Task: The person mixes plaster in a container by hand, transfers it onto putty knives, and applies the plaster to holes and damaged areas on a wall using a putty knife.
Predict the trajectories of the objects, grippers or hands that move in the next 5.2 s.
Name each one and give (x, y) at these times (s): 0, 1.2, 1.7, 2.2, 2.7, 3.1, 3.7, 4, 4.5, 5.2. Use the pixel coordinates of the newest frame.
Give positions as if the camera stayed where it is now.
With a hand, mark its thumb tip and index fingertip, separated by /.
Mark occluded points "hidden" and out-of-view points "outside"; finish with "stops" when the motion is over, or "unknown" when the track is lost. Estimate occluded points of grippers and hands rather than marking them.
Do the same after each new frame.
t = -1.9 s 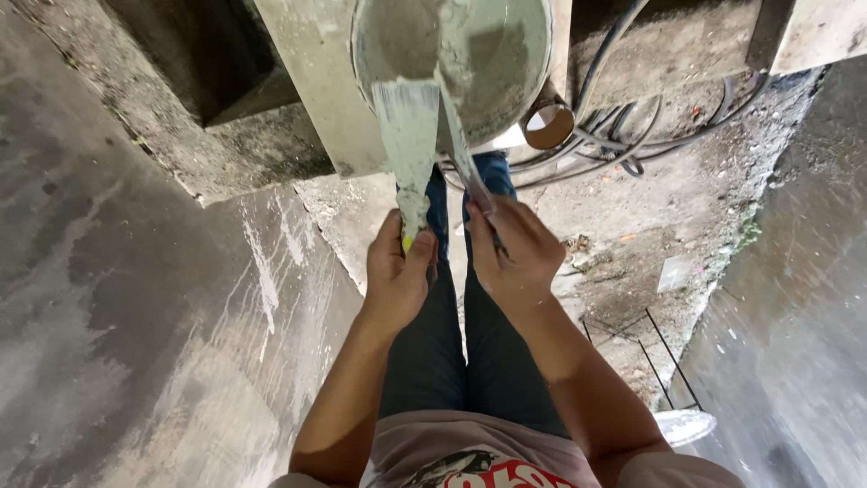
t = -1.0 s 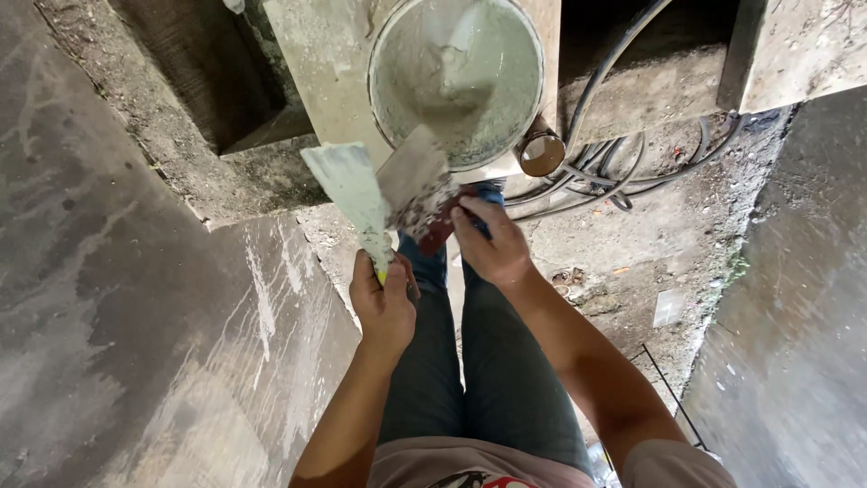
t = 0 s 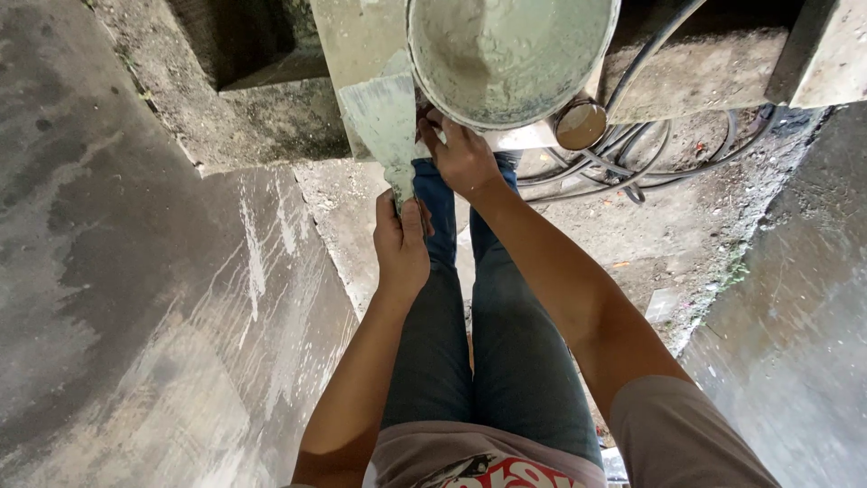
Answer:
putty knife with yellow and black handle: (396, 165) (560, 118) (560, 107) (565, 93) (569, 59) outside (527, 10) outside (531, 9) (538, 25)
wide scraper with maroon handle: (415, 106) (400, 98) (392, 92) (393, 111) (343, 106) outside outside outside outside outside
small round plaster bucket: (511, 38) (511, 38) (511, 38) (511, 38) (511, 38) (504, 24) (508, 11) (507, 10) (513, 21) (508, 24)
left hand: (411, 200)/(416, 194) (436, 137)/(452, 141) (425, 115)/(439, 116) (398, 133)/(408, 124) (367, 166)/(342, 148) outside outside outside outside outside
right hand: (434, 137)/(427, 122) (557, 149)/(556, 143) (559, 135)/(562, 131) (559, 130)/(570, 121) (564, 111)/(584, 70) (552, 46)/outside (534, 59)/(532, 59) (518, 47)/(518, 49) (514, 44)/(519, 41) (576, 33)/outside

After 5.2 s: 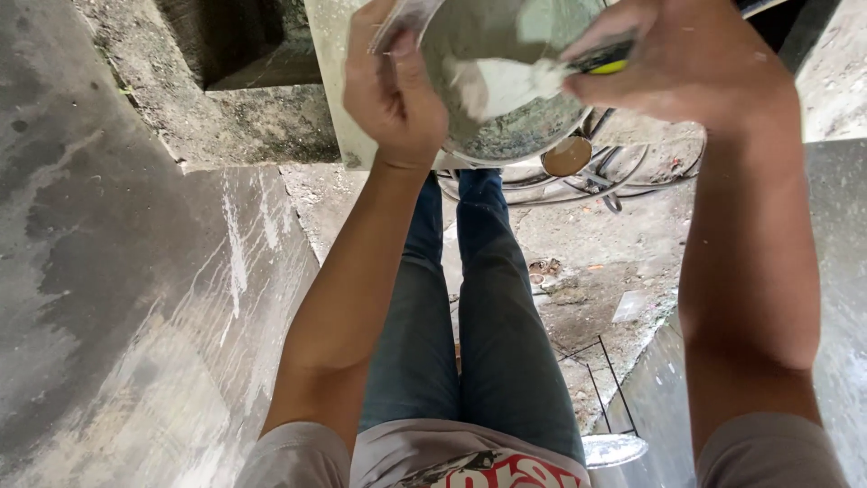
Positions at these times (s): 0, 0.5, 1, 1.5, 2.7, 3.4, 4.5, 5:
putty knife with yellow and black handle: (536, 80) (601, 150) (583, 214) (583, 231) (618, 241) (600, 318) outside outside
wide scraper with maroon handle: (404, 20) (416, 110) (497, 161) (474, 167) (440, 168) (420, 247) outside outside
left hand: (399, 40)/(394, 3) (363, 144)/(360, 125) (446, 163)/(455, 162) (418, 171)/(429, 170) (407, 206)/(395, 193) (401, 292)/(371, 257) outside outside
right hand: (572, 93)/(579, 56) (639, 175)/(641, 169) (592, 239)/(614, 251) (600, 247)/(611, 264) (615, 288)/(630, 271) (617, 365)/(609, 344) outside outside

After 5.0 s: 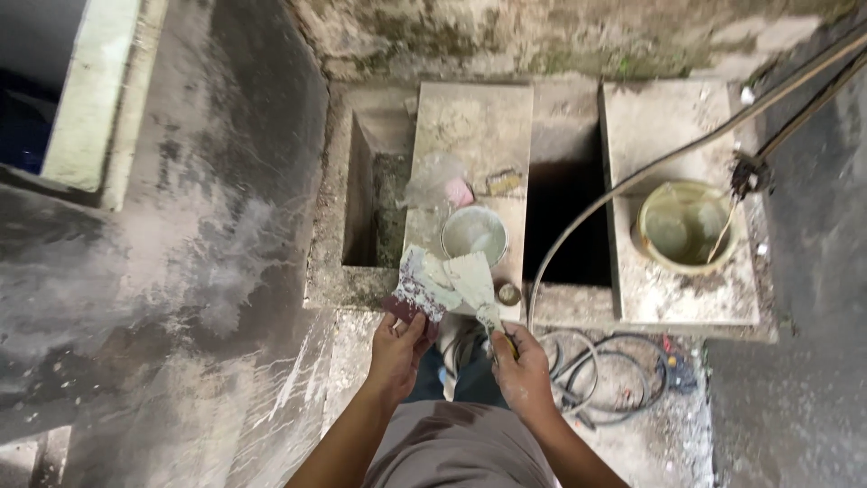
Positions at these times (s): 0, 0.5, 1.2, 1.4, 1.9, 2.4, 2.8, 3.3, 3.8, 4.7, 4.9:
putty knife with yellow and black handle: (485, 306) (465, 324) (394, 373) (353, 397) outside outside outside outside outside outside outside
wide scraper with maroon handle: (425, 287) (392, 326) (304, 406) (255, 456) outside outside outside outside outside outside outside
left hand: (421, 316)/(419, 309) (397, 357)/(391, 348) (320, 443)/(311, 429) outside/(268, 479) outside outside outside outside outside outside outside
right hand: (496, 334)/(488, 331) (485, 346)/(476, 347) (424, 399)/(417, 397) (386, 421)/(381, 414) outside outside outside outside outside outside outside

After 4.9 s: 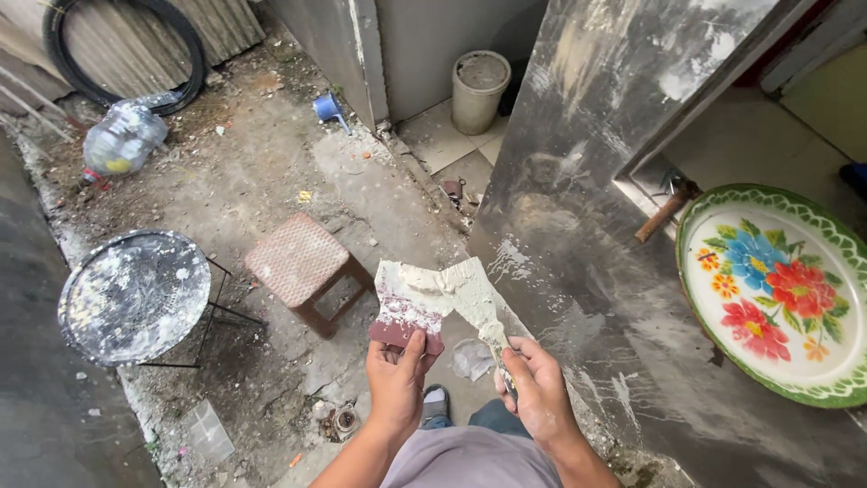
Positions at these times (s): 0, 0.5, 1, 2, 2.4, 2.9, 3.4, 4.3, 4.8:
putty knife with yellow and black handle: (489, 327) (468, 323) (480, 309) (501, 302) (506, 292) (475, 273) (441, 258) (429, 196) (429, 127)
wide scraper with maroon handle: (412, 304) (384, 327) (396, 334) (425, 341) (423, 319) (385, 284) (343, 256) (338, 187) (346, 115)
left hand: (418, 335)/(410, 324) (397, 353)/(385, 344) (415, 357)/(402, 352) (447, 364)/(431, 358) (442, 342)/(425, 338) (400, 307)/(388, 301) (354, 279)/(344, 273) (349, 208)/(338, 206) (360, 138)/(348, 135)
right hand: (506, 352)/(492, 349) (491, 339)/(477, 342) (506, 324)/(493, 327) (530, 316)/(514, 321) (533, 306)/(515, 310) (498, 289)/(486, 291) (457, 273)/(447, 275) (445, 209)/(436, 211) (445, 137)/(439, 140)

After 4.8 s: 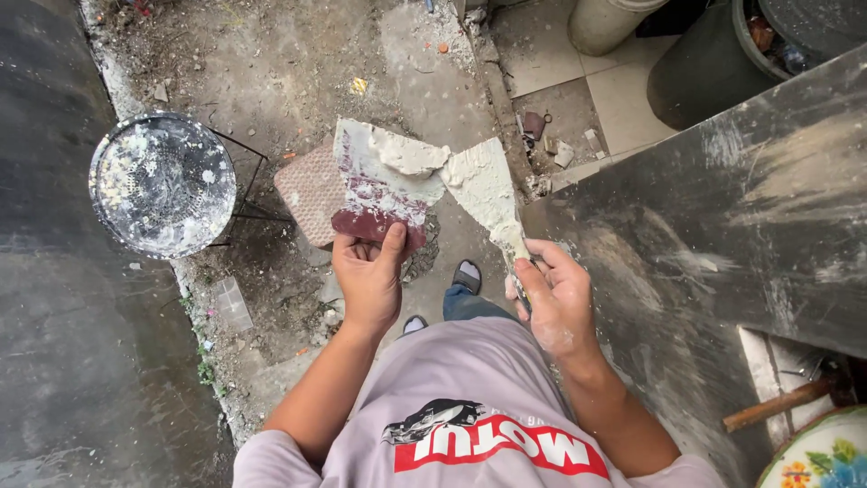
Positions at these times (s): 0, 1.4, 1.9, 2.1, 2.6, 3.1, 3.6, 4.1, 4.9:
putty knife with yellow and black handle: (503, 228) (626, 161) (686, 226) (703, 249) (740, 305) (792, 327) (821, 313) (843, 279) (806, 194)
wide scraper with maroon handle: (385, 183) (525, 92) (597, 122) (619, 129) (661, 168) (723, 171) (733, 150) (781, 107) outside
left hand: (395, 228)/(382, 214) (506, 138)/(498, 121) (560, 152)/(570, 131) (572, 156)/(585, 136) (614, 179)/(642, 154) (664, 183)/(698, 152) (670, 162)/(704, 124) (709, 106)/(758, 78) outside
right hand: (519, 262)/(510, 248) (641, 210)/(623, 195) (688, 281)/(666, 256) (696, 305)/(676, 276) (706, 350)/(713, 330) (745, 378)/(768, 352) (782, 360)/(799, 339) (805, 337)/(822, 315) (748, 232)/(789, 226)

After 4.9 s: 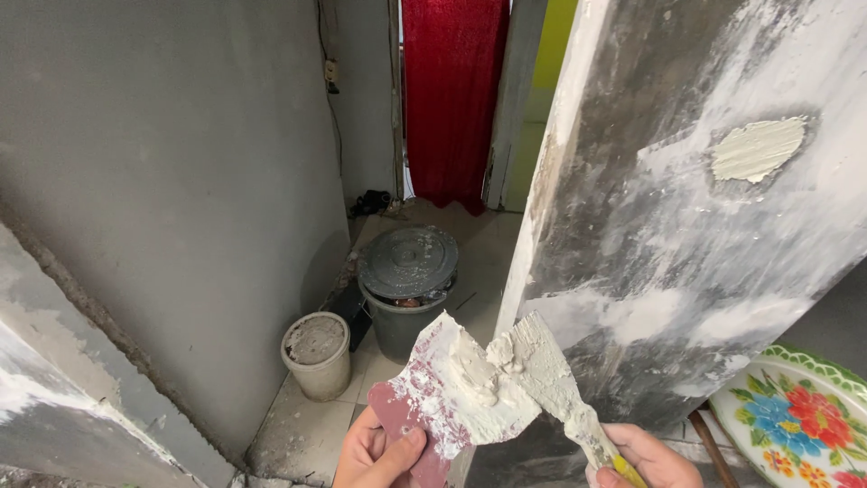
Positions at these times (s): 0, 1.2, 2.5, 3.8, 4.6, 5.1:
putty knife with yellow and black handle: (574, 415) (755, 370) outside outside outside outside
wide scraper with maroon handle: (440, 393) (593, 356) (727, 191) outside outside outside
left hand: (416, 430)/(422, 384) (552, 381)/(559, 336) (656, 191)/(675, 174) outside outside outside
right hand: (598, 464)/(594, 430) (836, 447)/(786, 398) outside outside outside outside

